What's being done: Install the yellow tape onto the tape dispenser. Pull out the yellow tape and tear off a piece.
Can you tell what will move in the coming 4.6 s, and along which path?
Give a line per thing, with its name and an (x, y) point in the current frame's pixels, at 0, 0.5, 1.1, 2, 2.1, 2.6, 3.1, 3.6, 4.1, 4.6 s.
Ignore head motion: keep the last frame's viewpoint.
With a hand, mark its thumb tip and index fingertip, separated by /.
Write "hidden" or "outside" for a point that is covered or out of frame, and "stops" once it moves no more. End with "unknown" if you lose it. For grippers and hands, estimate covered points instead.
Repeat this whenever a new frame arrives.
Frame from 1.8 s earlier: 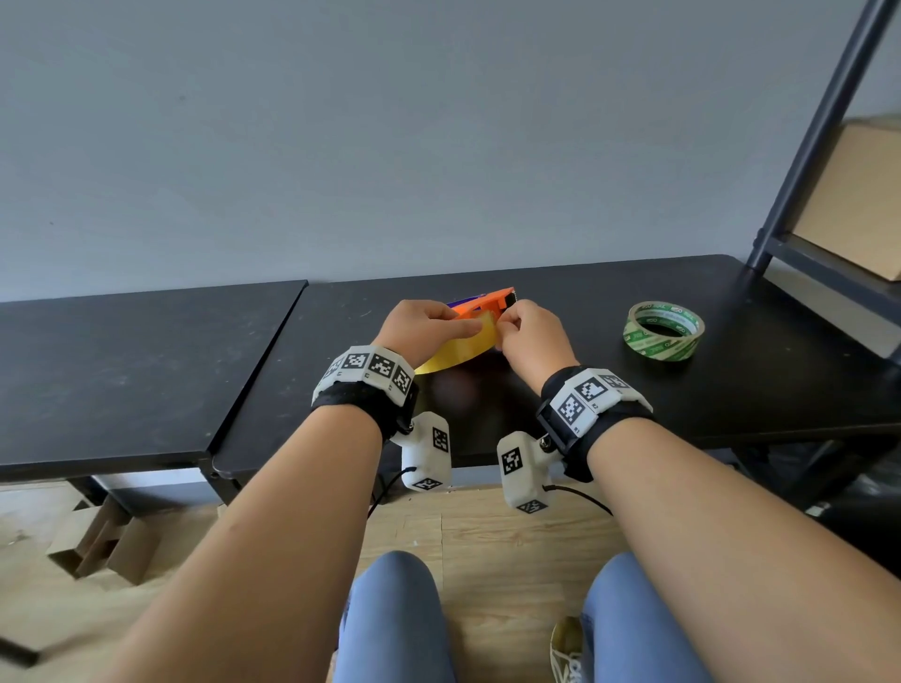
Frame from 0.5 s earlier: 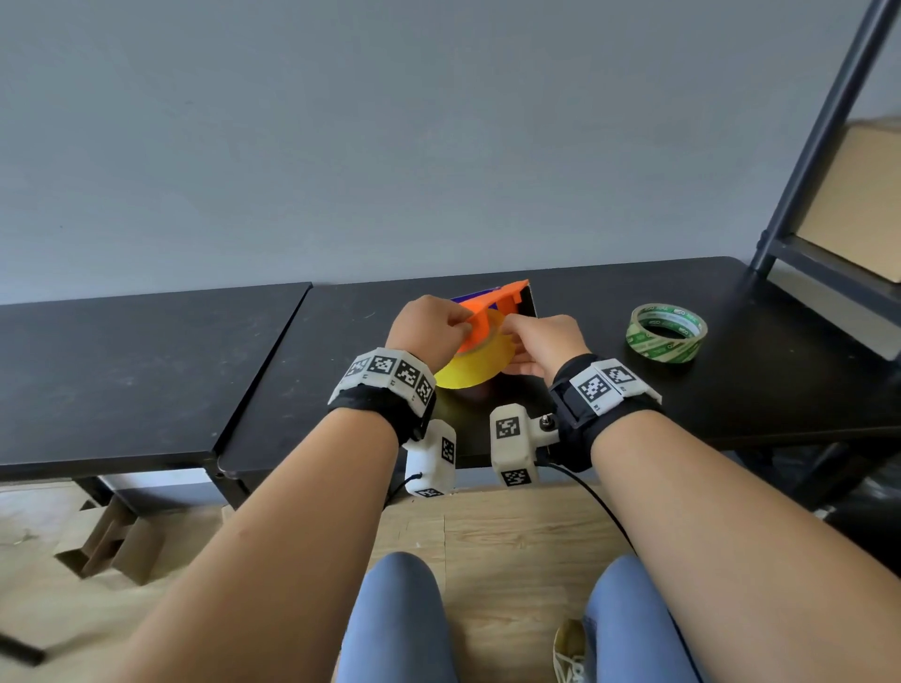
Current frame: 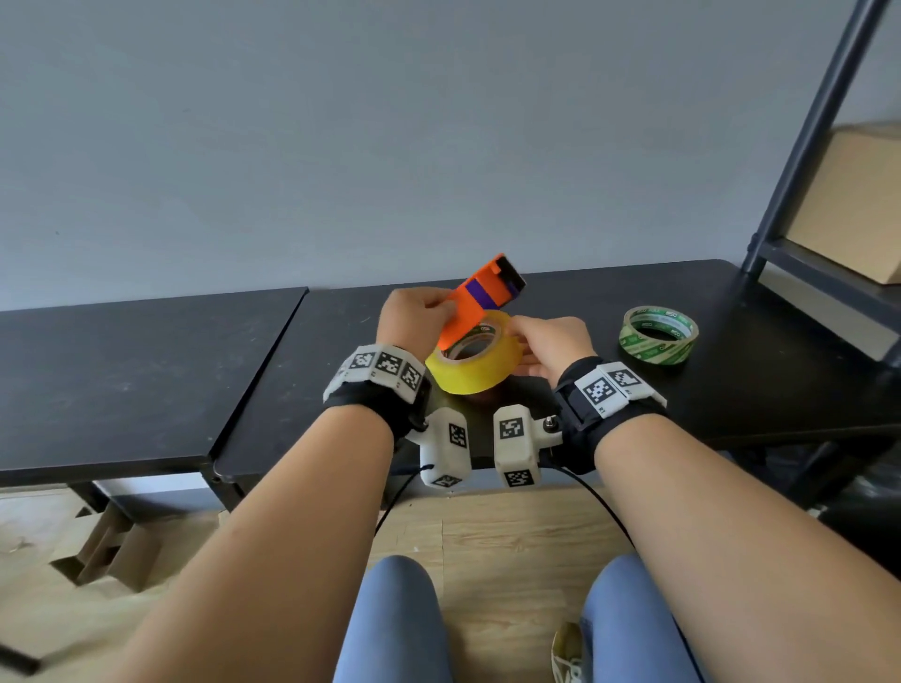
orange and blue tape dispenser: (472, 301) (423, 281) (454, 294) (467, 309) (467, 310) (473, 321) (473, 333) (486, 315) (500, 296) (491, 293)
yellow tape roll: (474, 353) (478, 321) (464, 284) (468, 305) (467, 306) (470, 320) (465, 331) (469, 330) (483, 330) (482, 325)
left hand: (446, 301)/(458, 291) (399, 258)/(414, 263) (403, 265)/(415, 283) (467, 274)/(463, 276) (467, 274)/(463, 276) (479, 296)/(465, 292) (476, 299)/(466, 303) (473, 350)/(463, 290) (472, 372)/(474, 329) (473, 361)/(463, 332)
right hand: (502, 330)/(507, 336) (516, 297)/(526, 306) (517, 282)/(515, 283) (499, 305)/(500, 321) (492, 317)/(497, 319) (499, 322)/(501, 325) (488, 320)/(485, 328) (508, 319)/(496, 320) (513, 315)/(510, 312) (510, 297)/(513, 318)

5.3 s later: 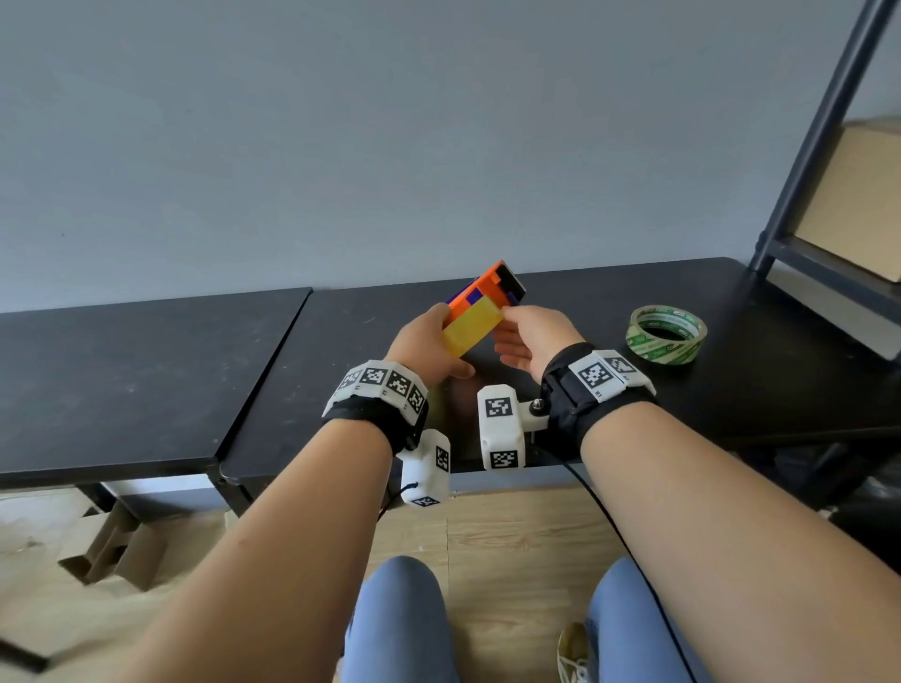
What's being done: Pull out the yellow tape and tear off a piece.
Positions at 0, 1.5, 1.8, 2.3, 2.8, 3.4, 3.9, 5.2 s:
orange and blue tape dispenser: (479, 293) (486, 290) (493, 325) (495, 331) (504, 324) (504, 339) (506, 318) (509, 318)
yellow tape roll: (472, 325) (482, 320) (482, 309) (481, 313) (490, 315) (480, 344) (478, 328) (486, 324)
left hand: (473, 368)/(457, 330) (497, 363)/(474, 326) (480, 349)/(471, 312) (480, 344)/(474, 310) (492, 336)/(474, 313) (471, 356)/(468, 325) (477, 328)/(471, 292) (484, 345)/(476, 301)
right hand: (502, 311)/(495, 325) (516, 293)/(515, 291) (515, 290)/(511, 287) (509, 285)/(505, 282) (548, 262)/(546, 256) (575, 287)/(568, 280) (529, 277)/(548, 272) (537, 300)/(557, 287)

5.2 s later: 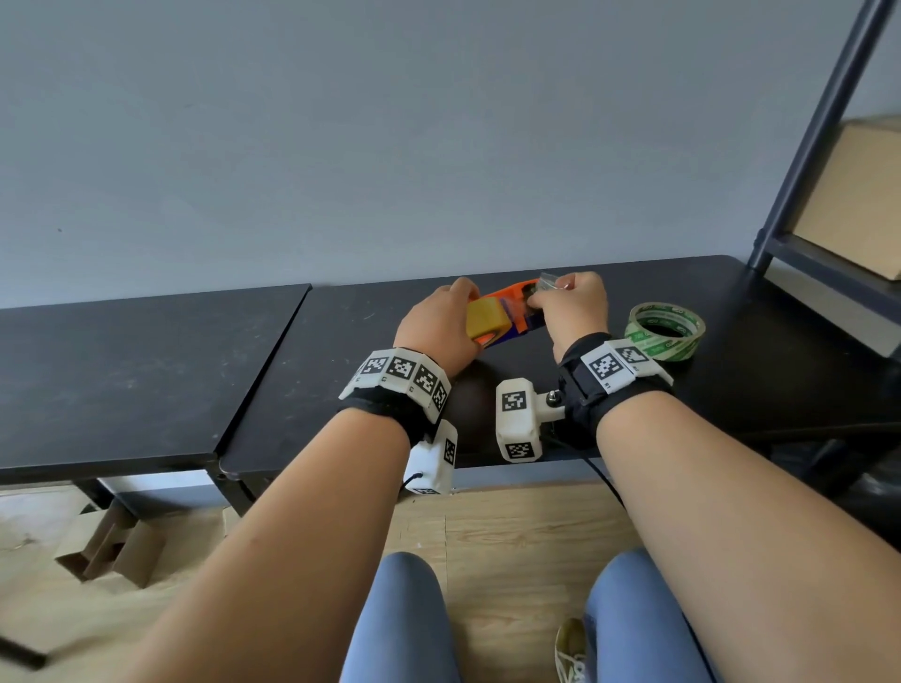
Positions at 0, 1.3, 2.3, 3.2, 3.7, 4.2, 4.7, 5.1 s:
orange and blue tape dispenser: (508, 314) (499, 321) stops
yellow tape roll: (486, 320) (472, 324) (476, 324) (474, 327) (476, 327) (467, 341) stops
left hand: (483, 341)/(476, 297) (491, 321)/(462, 294) (493, 322)/(477, 313) (492, 325)/(478, 296) (496, 325)/(482, 303) (493, 319)/(467, 304) (485, 326)/(472, 309) (491, 335)/(476, 308)
right hand: (537, 296)/(557, 284) (528, 283)/(547, 277) (530, 292)/(533, 290) (527, 296)/(526, 279) (526, 300)/(529, 286) (521, 267)/(530, 254) (516, 281)/(524, 275) (528, 268)/(523, 277)

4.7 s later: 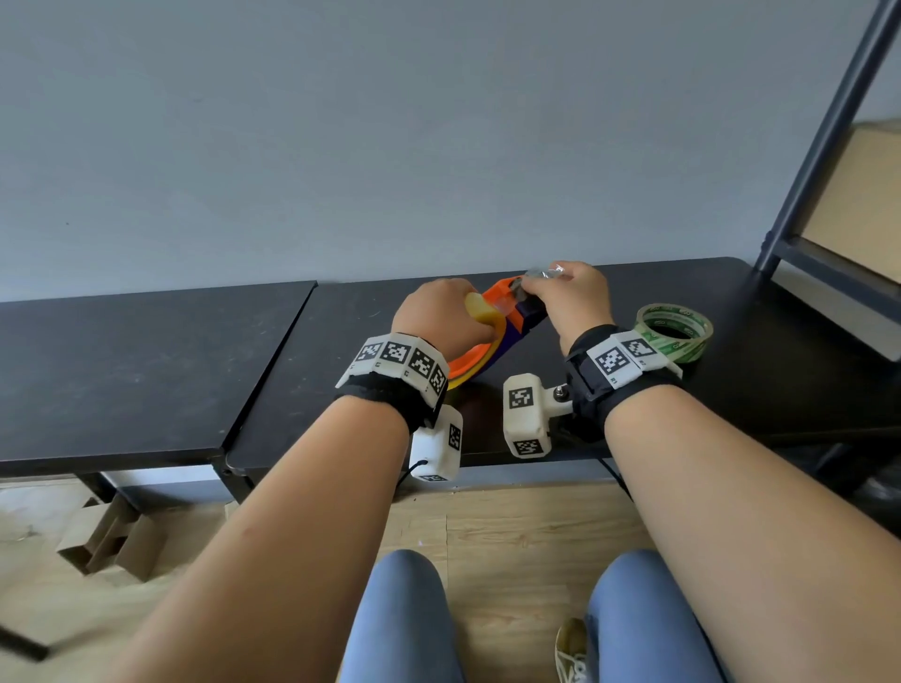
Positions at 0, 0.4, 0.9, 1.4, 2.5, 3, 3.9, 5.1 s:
orange and blue tape dispenser: (503, 321) (506, 323) (502, 316) (506, 313) (492, 310) (492, 309) (475, 305) (491, 317)
yellow tape roll: (476, 338) (480, 339) (477, 336) (475, 337) (468, 348) (492, 347) (496, 357) (504, 355)
left hand: (493, 325)/(480, 308) (498, 334)/(484, 307) (483, 327)/(477, 291) (488, 334)/(484, 291) (468, 310)/(477, 250) (470, 240)/(461, 239) (408, 225)/(423, 231) (443, 255)/(455, 261)
right hand: (524, 280)/(533, 275) (536, 268)/(531, 276) (560, 258)/(557, 256) (551, 261)/(545, 260) (522, 317)/(516, 307) (504, 294)/(497, 297) (473, 288)/(494, 328) (488, 283)/(509, 326)

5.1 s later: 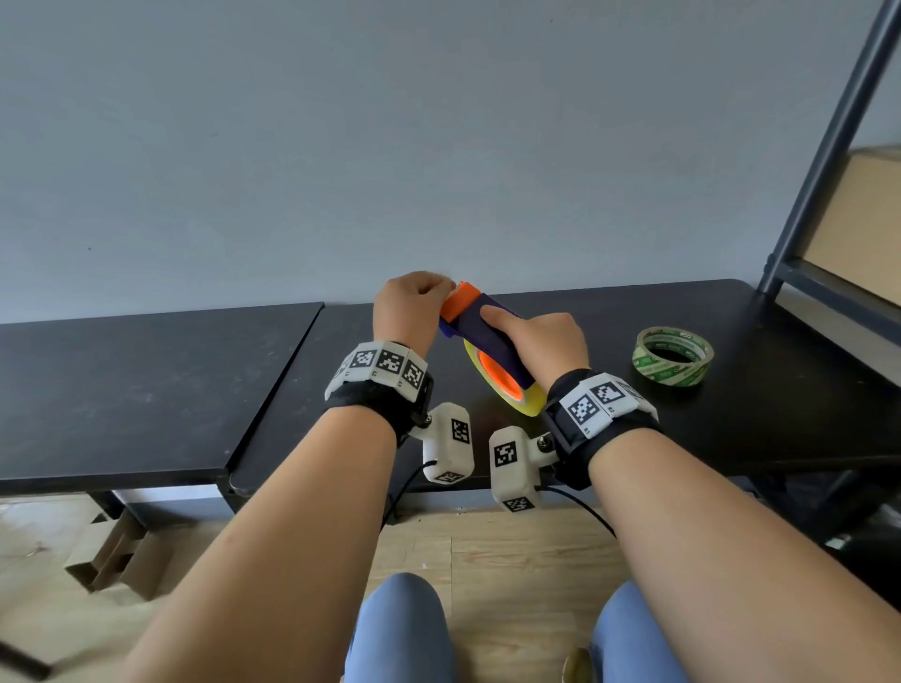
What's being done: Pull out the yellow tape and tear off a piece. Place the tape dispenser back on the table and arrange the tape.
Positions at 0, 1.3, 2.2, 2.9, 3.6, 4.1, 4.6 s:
orange and blue tape dispenser: (490, 341) (500, 362) (523, 358) (523, 358) (516, 353) (491, 337) (453, 323)
yellow tape roll: (505, 377) (546, 385) (551, 357) (551, 357) hidden hidden (491, 355)
green and white tape roll: (672, 356) (672, 356) (672, 356) (672, 354) (669, 353) (611, 353) (545, 341)
small piece of clear tape: hidden (434, 302) (592, 315) hidden hidden hidden hidden
left hand: (443, 281)/(455, 286) (428, 294)/(412, 311) (527, 332)/(522, 314) (639, 364)/(656, 357) (608, 348)/(605, 339) (541, 376)/(549, 380) (467, 353)/(468, 334)
right hand: (487, 309)/(508, 350) (504, 300)/(498, 324) (620, 302)/(616, 319) (672, 350)/(685, 356) (681, 349)/(679, 361) (630, 356)/(619, 366) (563, 353)/(555, 354)

